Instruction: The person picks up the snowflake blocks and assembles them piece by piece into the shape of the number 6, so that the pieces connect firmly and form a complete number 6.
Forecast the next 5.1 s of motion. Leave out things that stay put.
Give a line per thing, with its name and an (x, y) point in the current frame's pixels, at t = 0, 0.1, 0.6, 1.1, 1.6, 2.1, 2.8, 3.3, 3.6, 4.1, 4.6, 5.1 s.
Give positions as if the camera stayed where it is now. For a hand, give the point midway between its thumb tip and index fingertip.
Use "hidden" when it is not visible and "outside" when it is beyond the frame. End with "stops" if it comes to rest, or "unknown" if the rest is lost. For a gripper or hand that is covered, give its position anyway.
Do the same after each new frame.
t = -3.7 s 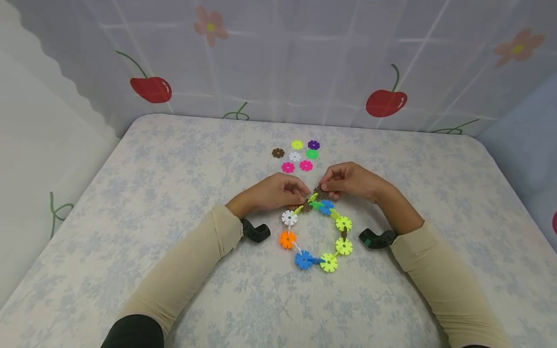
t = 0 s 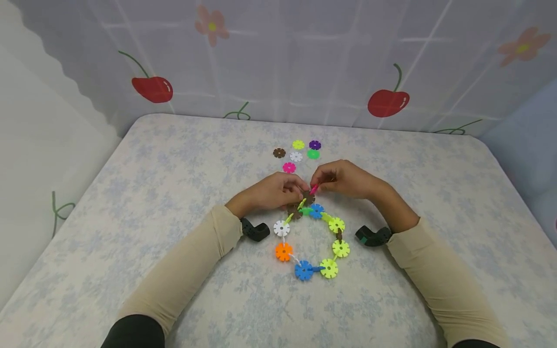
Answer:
green snowflake block: (313, 155) (313, 155) (313, 155) (313, 155) (326, 165) (320, 181) (318, 181) (315, 182) (312, 183) (310, 186) stops
purple snowflake block: (315, 145) (315, 145) (315, 145) (315, 145) (315, 145) (315, 145) (315, 145) (315, 145) (315, 145) (315, 145) (314, 146) (324, 161)
left hand: (306, 194) (307, 193) (307, 193) (308, 193) (307, 193) (307, 194) (307, 194) (306, 193) (305, 195) (303, 197) (301, 182) (305, 184)
right hand: (318, 189) (321, 187) (327, 172) (318, 158) (328, 166) (324, 177) (321, 178) (318, 179) (316, 180) (319, 160) (319, 148) (327, 163)

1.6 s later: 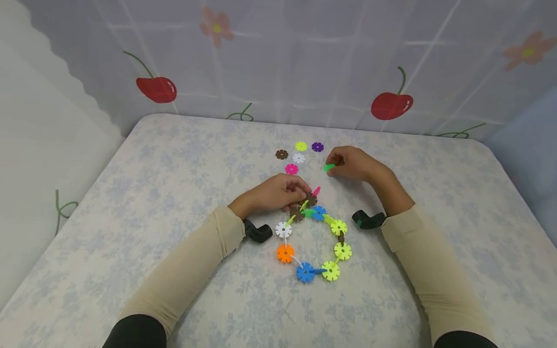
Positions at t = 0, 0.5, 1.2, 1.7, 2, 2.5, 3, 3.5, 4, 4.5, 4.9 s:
brown snowflake block: (311, 200) (310, 199) (308, 199) (308, 199) (308, 200) (304, 203) (303, 203) (303, 203) (303, 202) (299, 205) (298, 207)
pink snowflake block: (317, 191) (315, 191) (314, 191) (312, 191) (311, 192) (308, 194) (308, 195) (307, 195) (307, 194) (303, 197) (302, 197)
green snowflake block: (329, 167) (322, 183) (320, 182) (318, 184) (315, 185) (312, 188) (311, 189) (311, 189) (311, 188) (308, 189) (306, 190)
purple snowflake block: (318, 147) (318, 147) (318, 147) (318, 147) (318, 147) (318, 147) (317, 147) (326, 163) (324, 183) (319, 185) (315, 185)
left hand: (309, 195) (309, 196) (309, 196) (308, 195) (307, 197) (305, 198) (304, 184) stops
right hand: (330, 168) (326, 179) (323, 180) (320, 181) (318, 182) (322, 162) (322, 150) (330, 165) (329, 182) (325, 188) (321, 188)

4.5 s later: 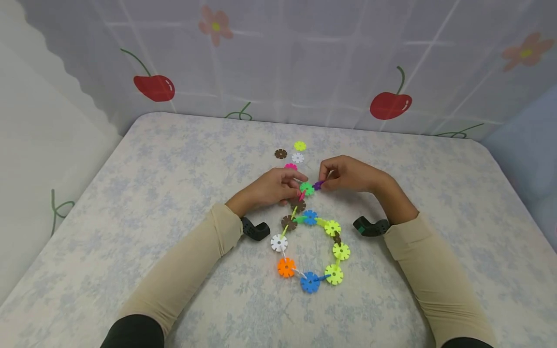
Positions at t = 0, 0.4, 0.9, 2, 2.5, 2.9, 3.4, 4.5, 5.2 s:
yellow snowflake block: (300, 146) (300, 146) (300, 146) (300, 146) (309, 156) (322, 169) (324, 181) (318, 184) (316, 185)
right hand: (324, 187) (320, 187) (316, 189) (318, 151) (313, 158) (327, 167) (328, 178) (323, 181) (321, 183)

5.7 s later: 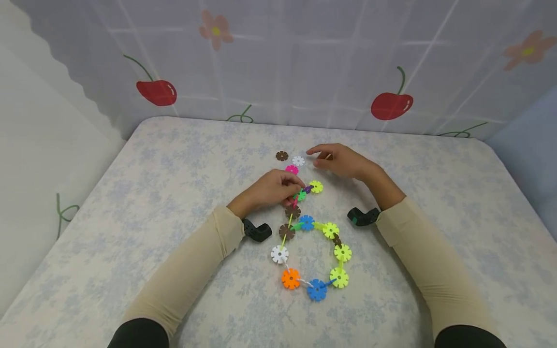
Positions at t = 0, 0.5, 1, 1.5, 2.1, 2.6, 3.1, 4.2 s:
white snowflake block: (298, 160) (307, 167) (326, 179) (326, 186) (322, 183) stops
right hand: (313, 160) (312, 167) (329, 180) (333, 188) (330, 189) (326, 191) (325, 190) (304, 172)

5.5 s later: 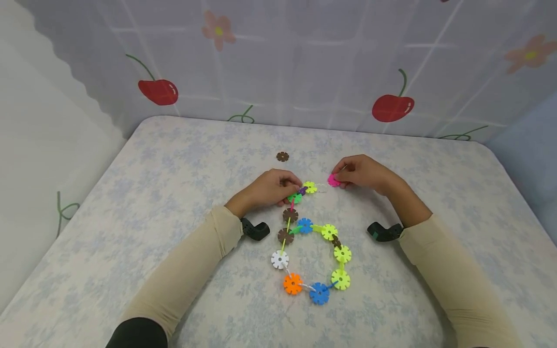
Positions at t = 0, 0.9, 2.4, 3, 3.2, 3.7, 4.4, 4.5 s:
pink snowflake block: (334, 180) (333, 189) (331, 192) (329, 192) stops
right hand: (336, 177) (335, 186) (333, 188) (332, 189) (329, 191) (329, 188) (300, 154) (292, 155)

